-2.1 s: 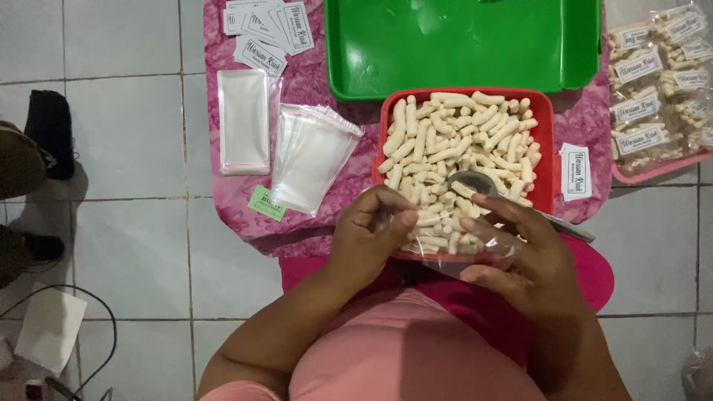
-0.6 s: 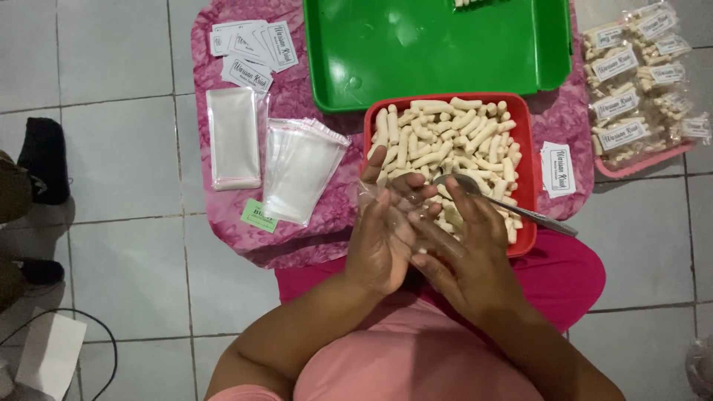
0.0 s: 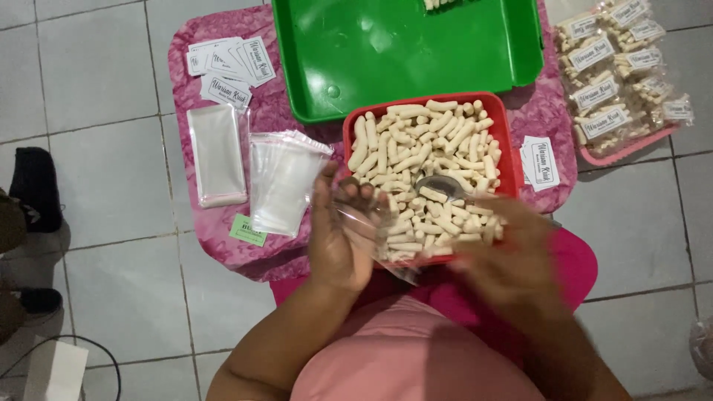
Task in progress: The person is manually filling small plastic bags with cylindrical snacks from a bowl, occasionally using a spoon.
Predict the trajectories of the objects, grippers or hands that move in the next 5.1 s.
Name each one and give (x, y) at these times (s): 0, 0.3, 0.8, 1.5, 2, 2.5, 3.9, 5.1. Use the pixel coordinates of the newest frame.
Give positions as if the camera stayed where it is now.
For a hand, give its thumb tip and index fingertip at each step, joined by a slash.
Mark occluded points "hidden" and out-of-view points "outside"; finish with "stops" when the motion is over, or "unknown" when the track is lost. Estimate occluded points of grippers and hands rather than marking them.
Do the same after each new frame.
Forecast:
small clear plastic bag: (373, 232) (347, 220) (333, 212) (323, 213) (328, 211) (335, 206) (350, 209) (361, 220)
metal spoon: (479, 200) (479, 200) (488, 213) (547, 227) (544, 237) (508, 216) (488, 240) (482, 244)
left hand: (318, 185)/(333, 165) (286, 177)/(300, 156) (277, 176)/(289, 154) (258, 177)/(269, 158) (271, 175)/(282, 156) (283, 173)/(294, 154) (307, 176)/(321, 148) (329, 191)/(341, 155)
right hand: (459, 260)/(451, 248) (530, 231)/(553, 197) (513, 234)/(505, 227) (591, 252)/(603, 241) (595, 215)/(610, 191) (545, 205)/(556, 192) (529, 237)/(543, 221) (517, 249)/(532, 236)

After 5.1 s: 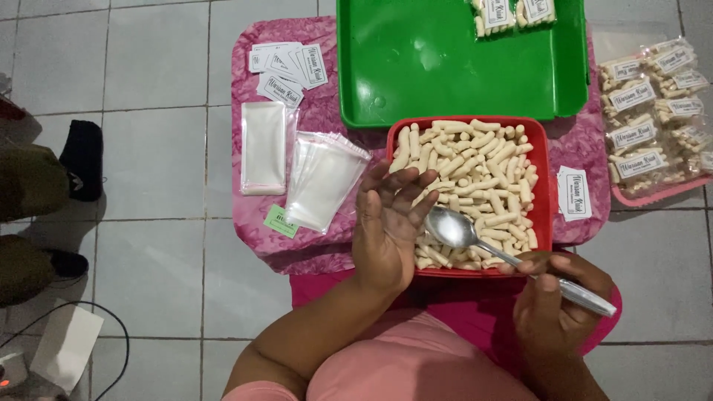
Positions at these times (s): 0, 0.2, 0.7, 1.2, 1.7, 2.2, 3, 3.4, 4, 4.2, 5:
small clear plastic bag: (398, 225) (398, 223) (406, 226) (405, 220) (425, 221) (440, 231) (438, 231) (425, 219) (399, 203) (401, 205) (370, 197)
metal spoon: (515, 262) (519, 261) (524, 254) (511, 251) (478, 256) (477, 246) (468, 260) (485, 252) (478, 251) (470, 257) (583, 239)
left hand: (372, 194)/(386, 162) (374, 193)/(385, 162) (401, 204)/(400, 167) (412, 200)/(425, 167) (403, 192)/(438, 172) (451, 243)/(468, 198) (411, 209)/(454, 208) (403, 234)/(420, 159) (395, 204)/(380, 152) (390, 197)/(380, 155) (344, 186)/(338, 153)
right hand: (549, 273)/(565, 261) (554, 279)/(570, 266) (567, 275)/(577, 261) (544, 276)/(558, 265) (500, 291)/(499, 287) (509, 255)/(506, 239) (469, 298)/(465, 292) (506, 280)/(513, 281) (495, 296)/(493, 289) (479, 295)/(478, 290) (613, 247)/(653, 241)

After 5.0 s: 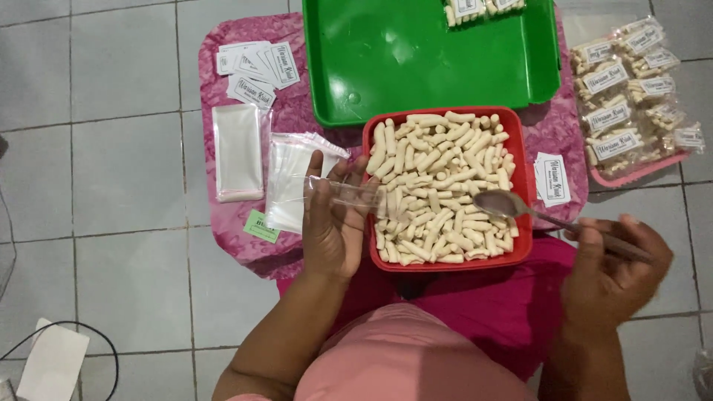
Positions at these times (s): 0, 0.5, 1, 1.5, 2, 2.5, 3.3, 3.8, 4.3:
small clear plastic bag: (351, 196) (356, 197) (360, 192) (380, 187) (406, 191) (408, 200) (397, 206) (386, 206) (373, 194)
metal spoon: (564, 225) (510, 204) (530, 198) (528, 204) (507, 231) (492, 254) (562, 224) (520, 204) (544, 203)
left hand: (322, 187)/(317, 153) (325, 189)/(321, 153) (336, 186)/(329, 149) (364, 183)/(358, 149) (376, 175)/(390, 154) (387, 182)/(408, 160) (374, 189)/(396, 162) (357, 188)/(372, 157) (350, 187)/(353, 154)
right hand: (593, 231)/(630, 223) (525, 202)/(546, 193) (569, 194)/(591, 184) (559, 201)/(595, 192) (541, 283)/(567, 287) (525, 311)/(535, 306) (584, 229)/(594, 220) (548, 197)/(553, 190) (586, 198)/(596, 184)

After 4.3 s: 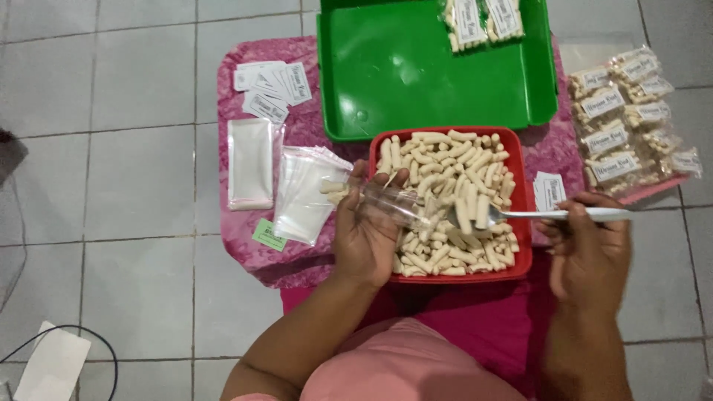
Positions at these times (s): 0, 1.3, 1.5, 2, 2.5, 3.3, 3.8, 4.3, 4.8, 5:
small clear plastic bag: (378, 200) (407, 202) (410, 204) (406, 201) (405, 203) (407, 209) (397, 207) (399, 211) (395, 216) (431, 211)
metal spoon: (539, 215) (510, 264) (497, 263) (508, 273) (554, 273) (534, 243) (495, 234) (503, 237) stops
left hand: (357, 192)/(360, 163) (391, 187)/(410, 165) (394, 191)/(413, 168) (403, 197)/(420, 169) (396, 194)/(418, 170) (405, 196)/(430, 171) (392, 195)/(416, 168) (397, 198)/(419, 169) (398, 208)/(411, 172) (384, 219)/(409, 226)
right hand: (578, 211)/(587, 198) (552, 350)/(562, 314) (540, 335)/(549, 321) (553, 340)/(556, 328) (592, 338)/(628, 334) (554, 252)/(568, 252) (541, 254)/(538, 227) (540, 268)/(552, 249) (442, 249)/(448, 241) (497, 240)/(500, 232)

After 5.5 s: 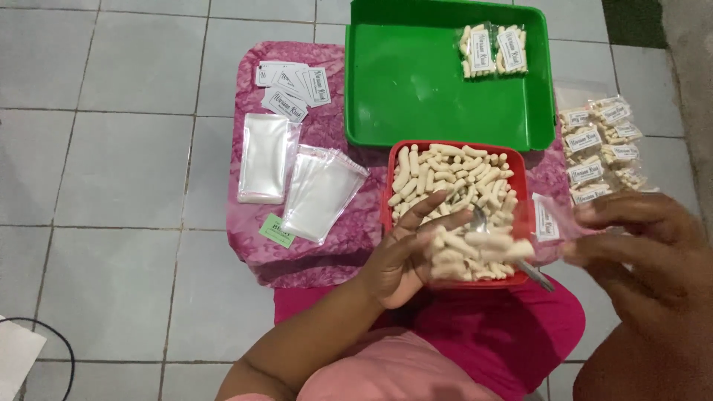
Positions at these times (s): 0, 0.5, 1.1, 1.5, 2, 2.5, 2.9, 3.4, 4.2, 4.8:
small clear plastic bag: (487, 246) (483, 258) (496, 263) (467, 232) (468, 238) (464, 252) (465, 266) (469, 277) (458, 273) (453, 271)
left hand: (430, 237)/(445, 192) (440, 256)/(464, 211) (459, 286)/(473, 255) (459, 260)/(452, 232) (460, 261)/(454, 236) (460, 269)/(455, 240) (465, 286)/(459, 253) (472, 307)/(471, 280) (467, 307)/(461, 274) (445, 290)/(448, 270)
right hand: (577, 247)/(560, 245) (575, 244)/(571, 233) (551, 230)/(555, 221) (495, 253)/(502, 241) (476, 263)/(488, 237) (464, 279)/(480, 259) (466, 284)/(476, 264) (486, 282)/(493, 272) (474, 282)/(481, 268) (470, 275)/(471, 255)

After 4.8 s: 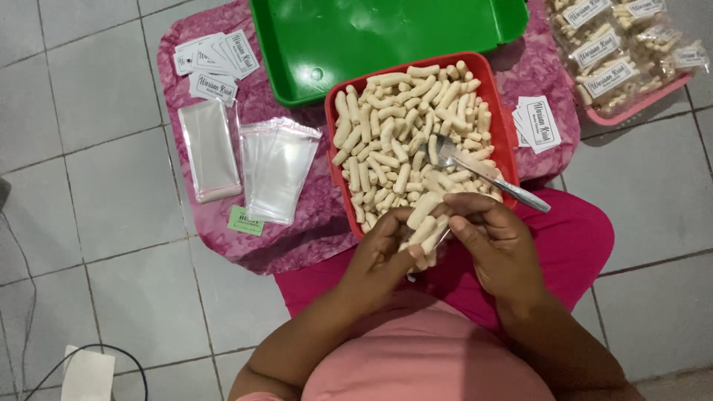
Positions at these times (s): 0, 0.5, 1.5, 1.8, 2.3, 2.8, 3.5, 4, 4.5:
small clear plastic bag: (430, 221) (421, 236) (392, 228) (396, 231) (394, 217) (393, 222) (407, 228) (407, 224) (409, 222)
left hand: (421, 245)/(426, 220) (433, 254)/(428, 217) (425, 235)/(415, 220) (436, 234)/(429, 210) (419, 222)/(413, 200) (421, 226)/(417, 205) (402, 219)/(414, 208) (410, 217)/(407, 196) (413, 220)/(417, 200)
right hand: (450, 220)/(449, 196) (441, 223)/(446, 201) (435, 241)/(433, 228) (444, 233)/(440, 228) (432, 240)/(446, 201) (437, 227)/(440, 195) (455, 221)/(467, 201) (448, 224)/(465, 192) (461, 207)/(470, 191)

